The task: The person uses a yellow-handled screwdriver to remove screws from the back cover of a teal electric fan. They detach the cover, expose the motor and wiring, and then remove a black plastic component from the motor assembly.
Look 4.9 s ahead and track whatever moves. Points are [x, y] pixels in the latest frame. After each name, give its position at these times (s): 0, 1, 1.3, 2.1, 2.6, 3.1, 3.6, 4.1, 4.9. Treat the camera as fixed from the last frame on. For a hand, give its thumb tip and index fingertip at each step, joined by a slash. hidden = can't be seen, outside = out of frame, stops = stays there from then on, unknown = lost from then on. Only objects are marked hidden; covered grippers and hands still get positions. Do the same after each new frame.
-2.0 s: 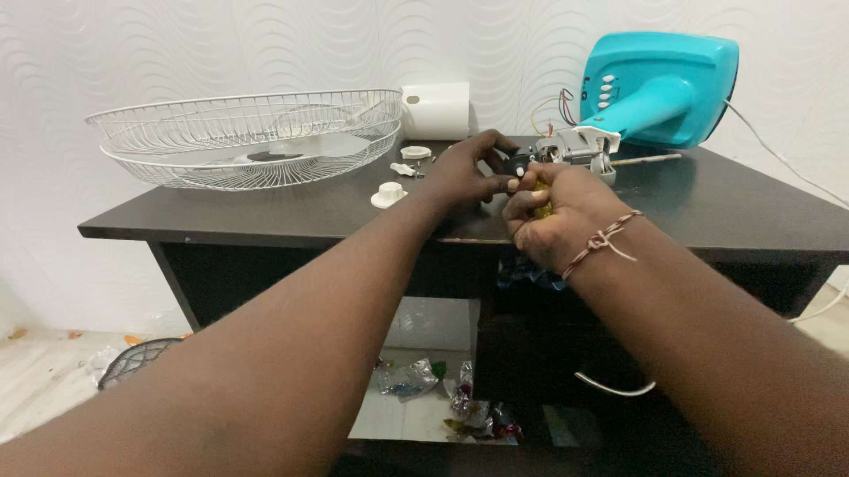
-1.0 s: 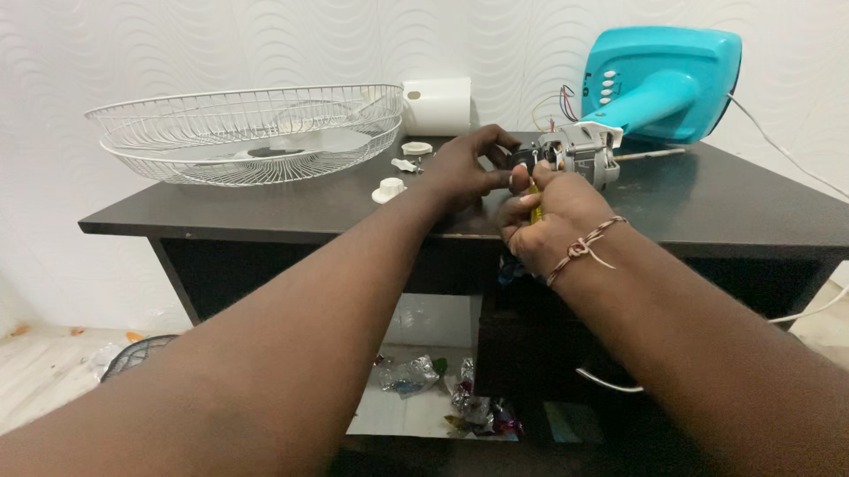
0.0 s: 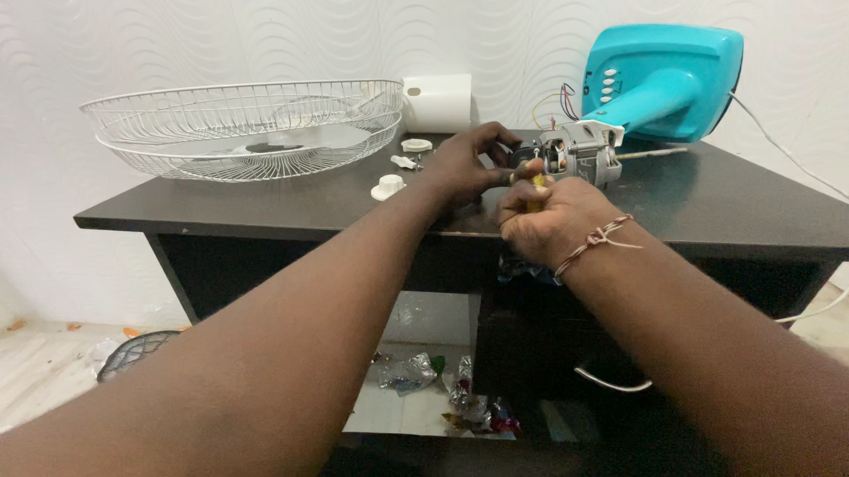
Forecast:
yellow-handled screwdriver: [539, 182] [547, 172] [547, 200] [546, 194] [546, 185] [545, 191] [555, 187] [655, 99] [682, 126]
left hand: [518, 180]/[514, 145] [518, 185]/[514, 148] [516, 183]/[515, 145] [517, 185]/[516, 146] [517, 182]/[514, 148] [517, 184]/[516, 146] [517, 185]/[515, 147] [513, 175]/[523, 137] [512, 159]/[527, 142]
right hand: [538, 175]/[529, 166] [544, 148]/[534, 169] [542, 162]/[530, 170] [548, 161]/[540, 165] [549, 152]/[540, 147] [540, 154]/[532, 156] [546, 149]/[535, 149] [631, 94]/[631, 108] [666, 127]/[665, 131]

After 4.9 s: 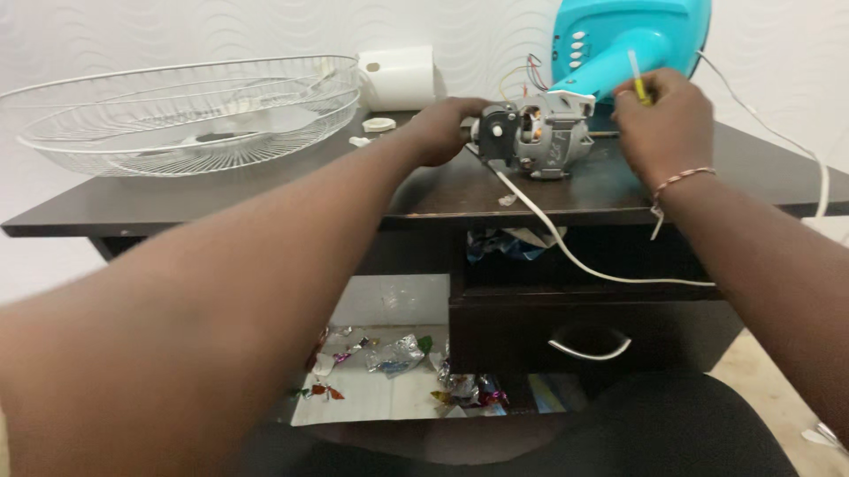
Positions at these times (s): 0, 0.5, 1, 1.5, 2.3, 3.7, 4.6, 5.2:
yellow-handled screwdriver: [641, 89] [647, 87] [655, 86] [641, 102] [643, 110] [647, 101] [671, 84] [546, 138]
small metal screw: hidden hidden hidden hidden hidden hidden [446, 112] [493, 142]
left hand: [474, 134]/[489, 115] [482, 155]/[485, 147] [493, 158]/[489, 155] [497, 149]/[506, 142] [539, 167]/[535, 158] [460, 104]/[462, 100] [446, 117]/[452, 121] [488, 133]/[497, 141]
right hand: [624, 90]/[624, 95] [623, 94]/[618, 100] [627, 91]/[622, 102] [623, 121]/[623, 129] [627, 131]/[643, 137] [622, 124]/[624, 133] [652, 95]/[647, 87] [499, 153]/[506, 138]

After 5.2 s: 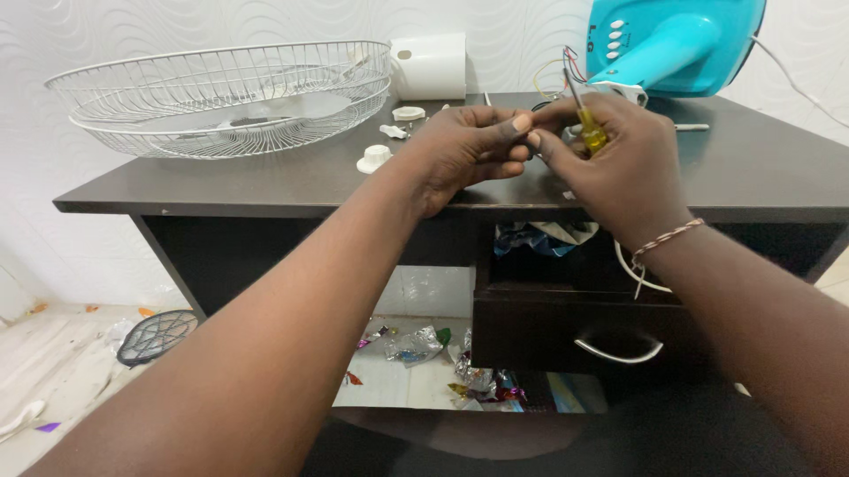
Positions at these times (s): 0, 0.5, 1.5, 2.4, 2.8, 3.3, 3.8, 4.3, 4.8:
yellow-handled screwdriver: [588, 125] [588, 125] [549, 139] [599, 123] [583, 141] [545, 165] [557, 175] stops
small metal screw: [531, 129] [538, 131] [526, 155] hidden hidden hidden hidden hidden hidden
left hand: [526, 119]/[534, 129] [517, 127]/[522, 128] [522, 161]/[518, 124] [520, 156]/[516, 125] [521, 155]/[522, 126] stops
right hand: [537, 139]/[545, 124] [543, 140]/[557, 140] [530, 153]/[544, 145] [586, 135]/[599, 108] [566, 175]/[571, 114] [555, 180]/[546, 147] [533, 189]/[541, 161] [535, 193]/[540, 166] [535, 197]/[536, 171]

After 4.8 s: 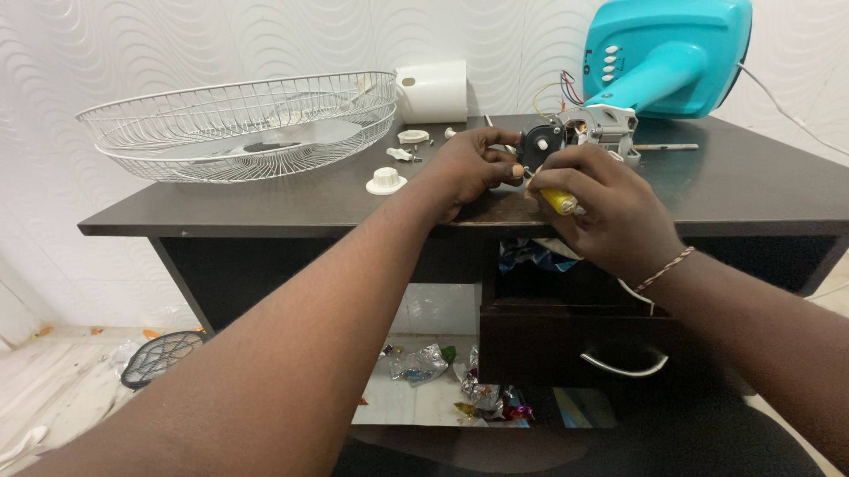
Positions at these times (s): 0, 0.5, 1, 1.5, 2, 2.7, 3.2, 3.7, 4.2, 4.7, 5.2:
yellow-handled screwdriver: [553, 196] [555, 207] [547, 203] [556, 197] [544, 194] [538, 207] [542, 206] [546, 207] [548, 204] [541, 203] [541, 201]
left hand: [519, 174]/[524, 143] [521, 175]/[525, 143] [522, 175]/[523, 142] [521, 177]/[523, 142] [518, 177]/[519, 142] [516, 175]/[517, 142] [512, 146]/[507, 115] [525, 153]/[525, 121] [524, 155]/[526, 125] [505, 164]/[508, 132] [514, 160]/[517, 134]
right hand: [536, 213]/[536, 189] [522, 215]/[539, 197] [533, 225]/[528, 181] [541, 203]/[567, 194] [551, 200]/[573, 209] [540, 198]/[534, 215] [552, 192]/[531, 214] [554, 189]/[535, 213] [541, 199]/[543, 206] [549, 192]/[534, 211] [551, 194]/[532, 210]

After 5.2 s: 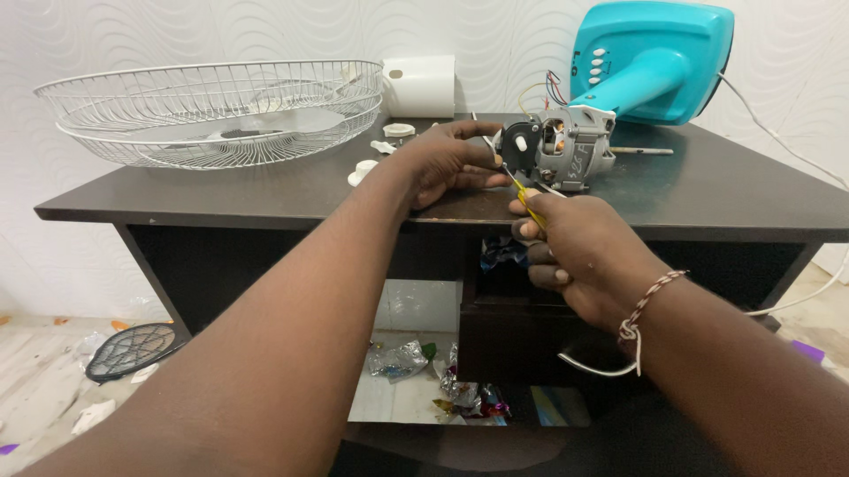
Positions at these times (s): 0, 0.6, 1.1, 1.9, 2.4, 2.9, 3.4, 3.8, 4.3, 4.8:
yellow-handled screwdriver: [527, 201] [527, 190] [522, 189] [520, 184] [499, 165] [504, 93] [440, 118] [448, 124] [430, 142] [433, 143]
left hand: [501, 159]/[504, 134] [501, 147]/[503, 138] [503, 148]/[505, 141] [500, 142]/[505, 141] [486, 134]/[497, 133] [443, 77]/[443, 97] [464, 119]/[452, 90] [450, 137]/[446, 128] [427, 148]/[421, 140] [434, 145]/[427, 144]
right hand: [536, 194]/[517, 210] [534, 196]/[521, 218] [530, 184]/[518, 194] [526, 190]/[542, 196] [505, 172]/[517, 168] [486, 102]/[496, 87] [497, 153]/[475, 75] [510, 166]/[505, 109] [473, 148]/[485, 103] [472, 149]/[487, 104]

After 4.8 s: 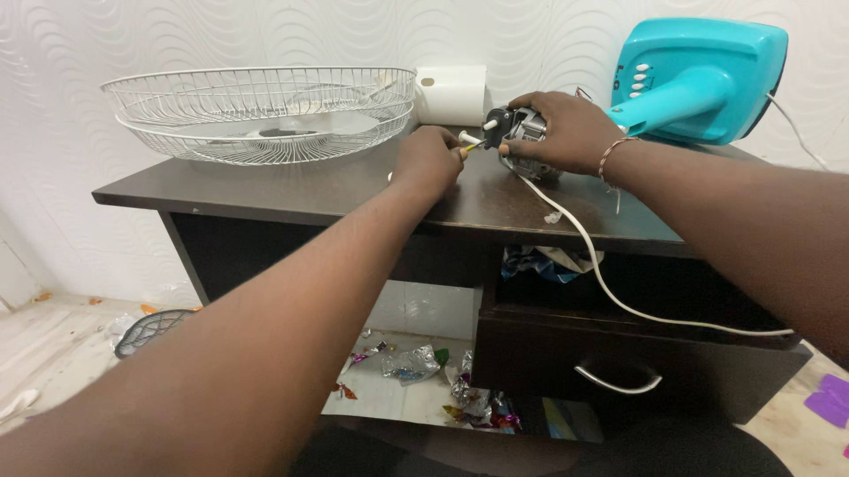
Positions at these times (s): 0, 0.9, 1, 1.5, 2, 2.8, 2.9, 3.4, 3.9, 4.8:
yellow-handled screwdriver: [464, 150] [461, 150] [461, 150] [460, 149] [465, 144] [467, 148] [468, 145] [469, 145] [474, 145] [478, 138]
left hand: [465, 151]/[458, 150] [458, 151]/[456, 161] [459, 151]/[457, 161] [458, 152]/[456, 162] [464, 153]/[464, 140] [467, 146]/[459, 144] [468, 147]/[461, 143] [465, 142]/[461, 141] [476, 149]/[467, 144] [478, 139]/[472, 136]
right hand: [502, 157]/[520, 113] [501, 154]/[521, 110] [501, 155]/[519, 109] [503, 155]/[522, 110] [507, 154]/[523, 107] [507, 153]/[524, 110] [506, 152]/[523, 107] [512, 155]/[509, 90] [513, 153]/[505, 105] [519, 153]/[510, 106]

